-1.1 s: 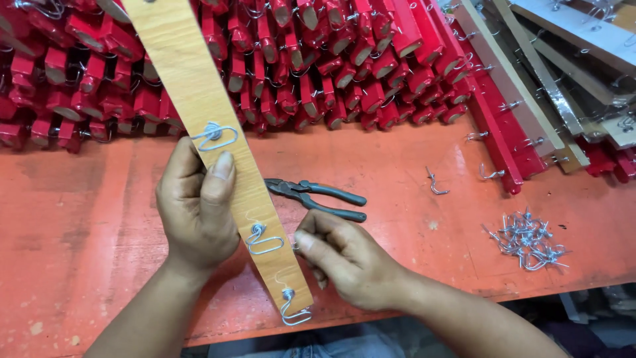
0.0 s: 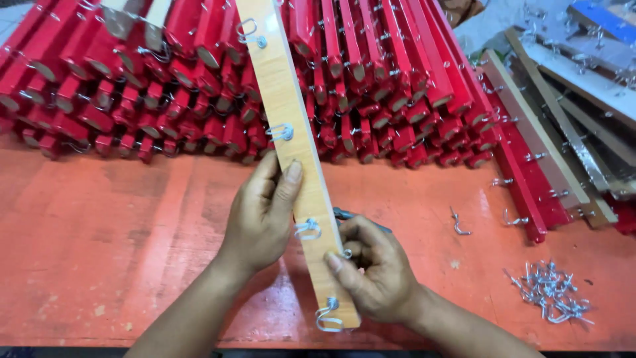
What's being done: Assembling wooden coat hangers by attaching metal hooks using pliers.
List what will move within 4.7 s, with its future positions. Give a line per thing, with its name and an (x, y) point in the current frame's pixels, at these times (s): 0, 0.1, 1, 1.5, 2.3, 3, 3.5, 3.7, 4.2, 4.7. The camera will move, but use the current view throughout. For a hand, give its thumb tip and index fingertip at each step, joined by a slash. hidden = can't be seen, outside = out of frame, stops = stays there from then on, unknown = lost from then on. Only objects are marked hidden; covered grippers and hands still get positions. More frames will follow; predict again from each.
light wooden hanger bar with metal hooks: (285, 119) (282, 102) (37, 8) outside outside outside outside outside hidden hidden
left hand: (296, 169)/(310, 164) (295, 166)/(308, 155) (99, 99)/(91, 83) (66, 6)/outside outside outside outside outside (299, 10)/outside outside
right hand: (329, 256)/(337, 253) (327, 238)/(337, 239) (151, 219)/(153, 180) (111, 128)/(119, 94) (4, 73)/(42, 31) (23, 69)/(55, 27) (50, 97)/(78, 49) (87, 116)/(102, 71) (340, 142)/(356, 143) outside

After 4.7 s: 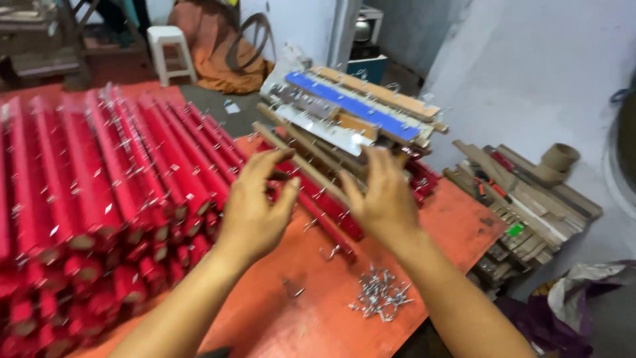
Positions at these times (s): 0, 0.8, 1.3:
left hand: (291, 181)/(291, 151) (375, 151)/(369, 121) (373, 154)/(366, 120)
right hand: (340, 174)/(357, 147) (397, 126)/(413, 119) (398, 123)/(411, 111)

